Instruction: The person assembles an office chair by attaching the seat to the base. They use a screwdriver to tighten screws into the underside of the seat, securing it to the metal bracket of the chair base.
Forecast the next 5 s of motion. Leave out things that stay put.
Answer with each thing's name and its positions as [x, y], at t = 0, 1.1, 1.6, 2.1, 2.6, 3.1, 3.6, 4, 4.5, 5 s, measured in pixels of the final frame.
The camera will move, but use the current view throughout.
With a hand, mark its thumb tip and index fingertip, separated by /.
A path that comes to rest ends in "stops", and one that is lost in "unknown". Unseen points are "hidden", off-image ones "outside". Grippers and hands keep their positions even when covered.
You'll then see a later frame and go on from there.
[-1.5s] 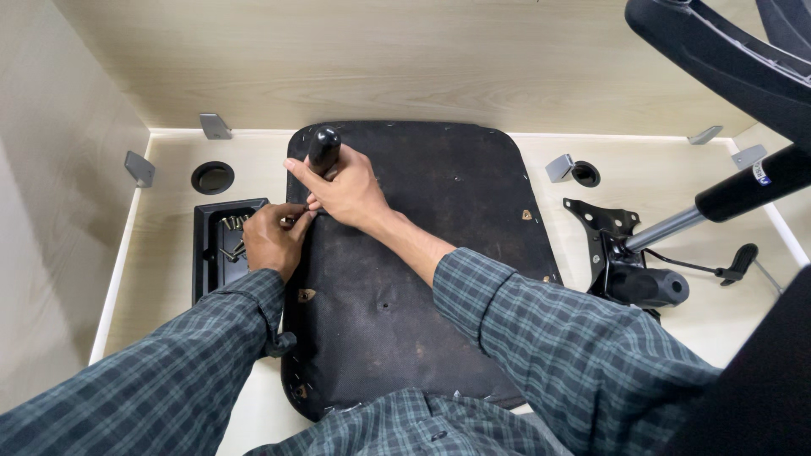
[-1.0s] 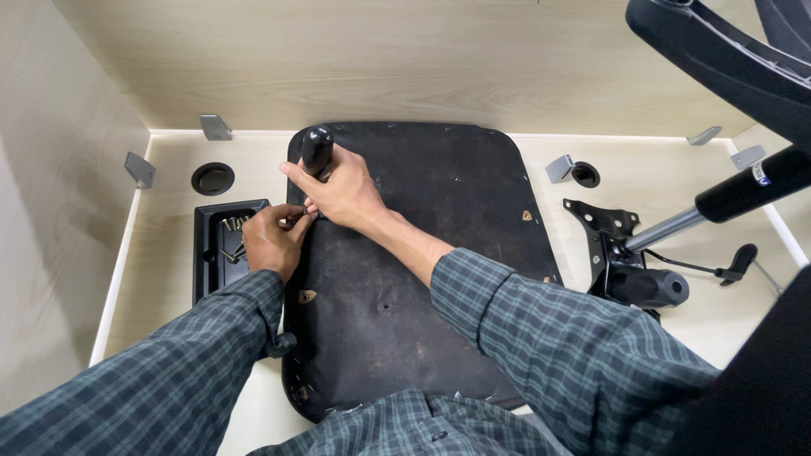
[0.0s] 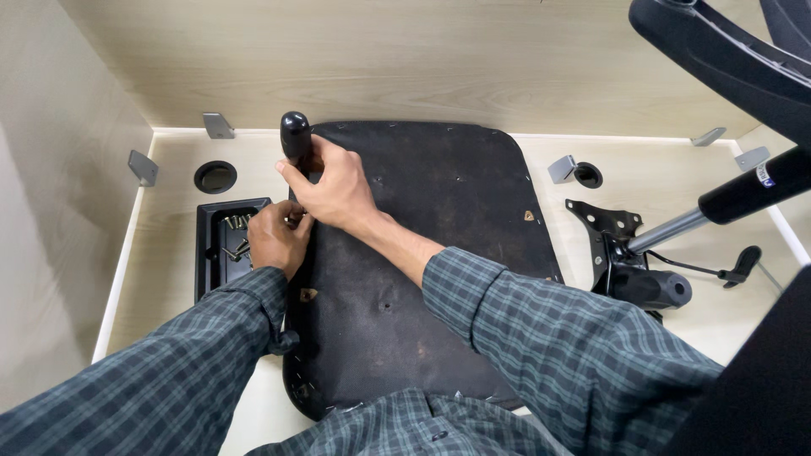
right hand: [278, 161]/[290, 156] [283, 171]/[295, 161] [283, 175]/[290, 162] [284, 175]/[288, 160] [283, 176]/[286, 162] [289, 185]/[281, 160] [287, 183]/[291, 172] [287, 183]/[294, 169] [289, 178]/[312, 171] [285, 177]/[305, 168]

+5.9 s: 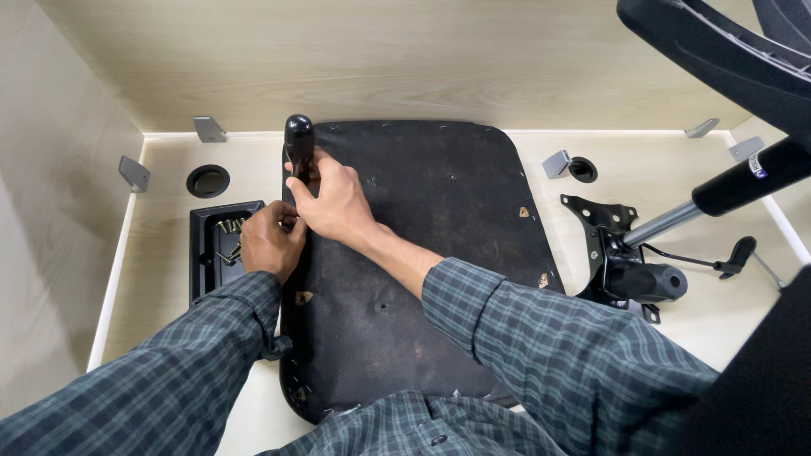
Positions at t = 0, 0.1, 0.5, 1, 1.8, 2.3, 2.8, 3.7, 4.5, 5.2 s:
black-handled screwdriver: [300, 156] [299, 156] [292, 161] [282, 162] [295, 155] [274, 151] [275, 161] [283, 154] stops
right hand: [293, 181]/[294, 166] [291, 175]/[291, 155] [274, 185]/[299, 171] [269, 183]/[292, 169] [276, 169]/[290, 153] [267, 173]/[288, 154] [264, 183]/[285, 165] [276, 174]/[278, 159] [266, 189]/[293, 179] [267, 185]/[288, 172]

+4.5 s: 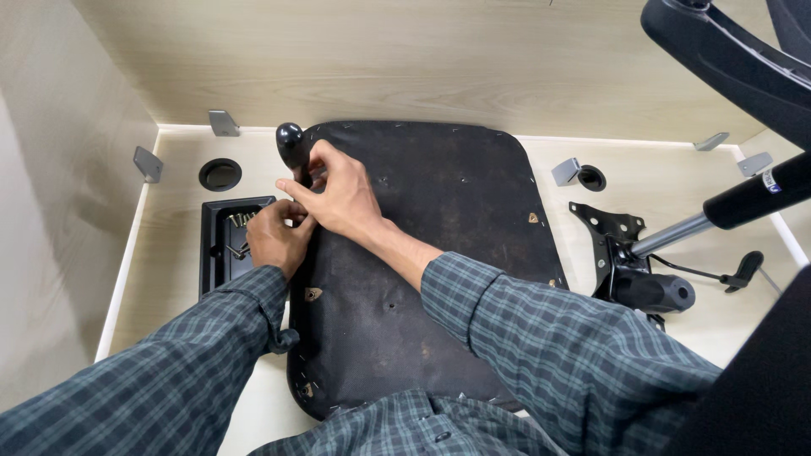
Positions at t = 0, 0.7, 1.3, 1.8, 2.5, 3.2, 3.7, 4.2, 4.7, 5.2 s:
black-handled screwdriver: [297, 162] [298, 156] [303, 159] [303, 159] [312, 149] [286, 149] [302, 157] [316, 150] [298, 152] [302, 151]
right hand: [282, 184]/[308, 175] [283, 180]/[303, 168] [291, 183]/[287, 157] [281, 180]/[306, 170] [296, 176]/[306, 157] [291, 179]/[294, 152] [288, 174]/[289, 158] [286, 172]/[305, 165] [288, 179]/[313, 166] [287, 168]/[297, 163]

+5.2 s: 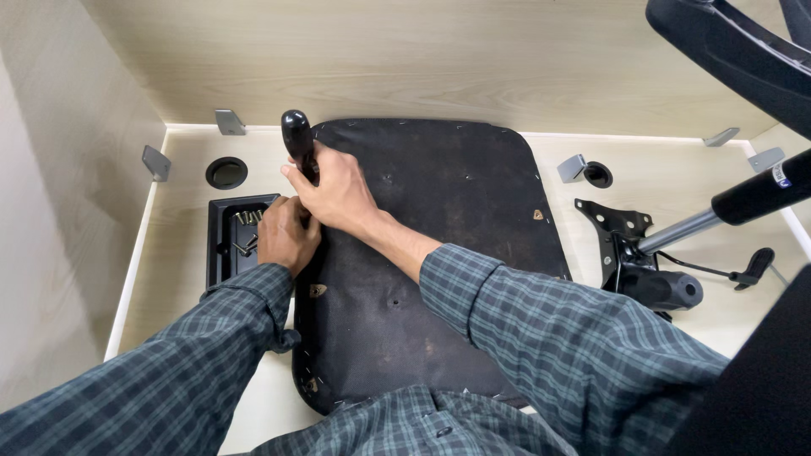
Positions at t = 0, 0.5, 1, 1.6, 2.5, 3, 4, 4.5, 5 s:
black-handled screwdriver: [302, 151] [318, 152] [311, 152] [308, 148] [299, 147] [307, 150] [304, 148] stops
right hand: [286, 168]/[296, 163] [302, 176]/[309, 156] [295, 173]/[299, 148] [295, 168]/[306, 153] [295, 174]/[303, 149] [296, 176]/[304, 165] [300, 173]/[301, 158] [296, 169]/[298, 157] [295, 167]/[298, 156]

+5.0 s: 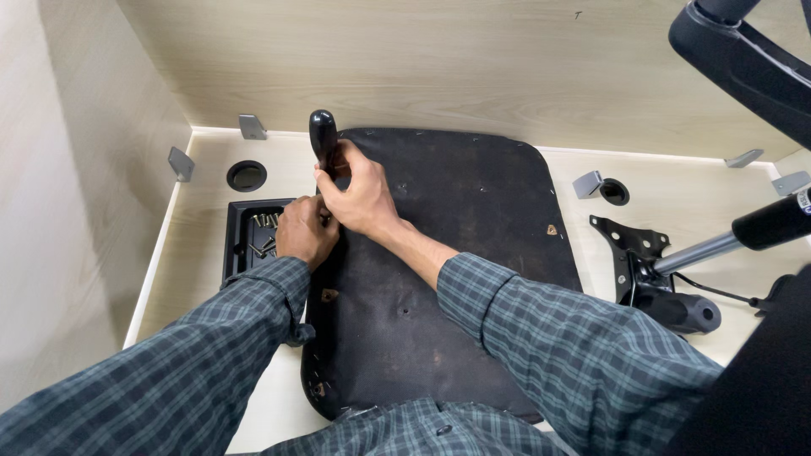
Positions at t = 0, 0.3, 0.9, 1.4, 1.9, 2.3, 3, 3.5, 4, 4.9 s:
black-handled screwdriver: [324, 149] [325, 152] [319, 162] [323, 169] [357, 150] [384, 207] [380, 218] [376, 219] [365, 246] [391, 238]
left hand: [332, 215]/[326, 212] [333, 215]/[327, 211] [333, 214]/[323, 211] [330, 218]/[327, 211] [323, 218]/[322, 205] [269, 243]/[268, 223] [271, 241]/[272, 231] [278, 235]/[279, 226] [321, 253]/[327, 248] [261, 247]/[257, 225]
right hand: [319, 171]/[322, 161] [319, 171]/[323, 160] [307, 181]/[326, 166] [301, 185]/[332, 178] [335, 157]/[343, 149] [368, 216]/[373, 213] [363, 228]/[365, 225] [357, 229]/[359, 226] [343, 263]/[343, 259] [354, 244]/[362, 233]

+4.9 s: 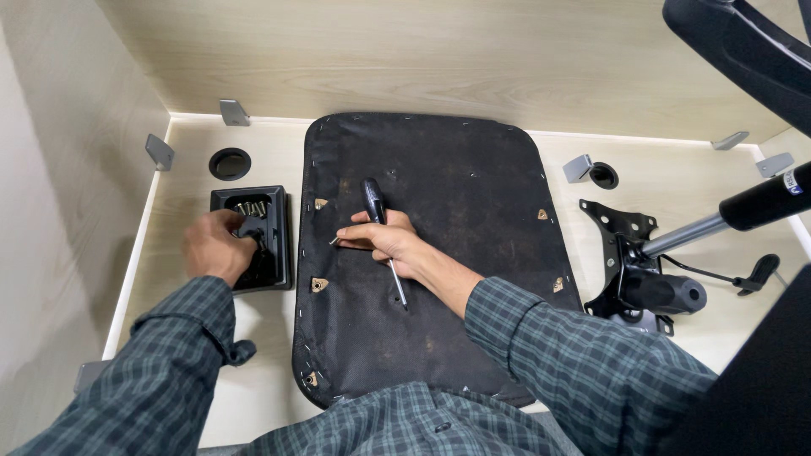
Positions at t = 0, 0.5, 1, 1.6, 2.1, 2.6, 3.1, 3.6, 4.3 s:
black-handled screwdriver: [381, 227] [381, 227] [381, 229] [398, 223] stops
small L-shaped hex key: [345, 244] [345, 245] [347, 244] [361, 212] [361, 213] [363, 211] [363, 220] [361, 213] hidden
left hand: [247, 238]/[242, 216] [245, 249]/[247, 231] [261, 237]/[248, 229] [332, 211]/[337, 204] [342, 208]/[349, 199] [337, 205]/[346, 201] [356, 209]/[356, 203] [350, 209]/[351, 202] [352, 214]/[350, 208]
right hand: [344, 234]/[352, 222] [347, 231]/[353, 222] [350, 231]/[355, 219] [372, 214]/[380, 202] [368, 209]/[386, 209] [372, 206]/[386, 209] [369, 216]/[378, 211] [367, 213]/[382, 208] [364, 223]/[378, 216]

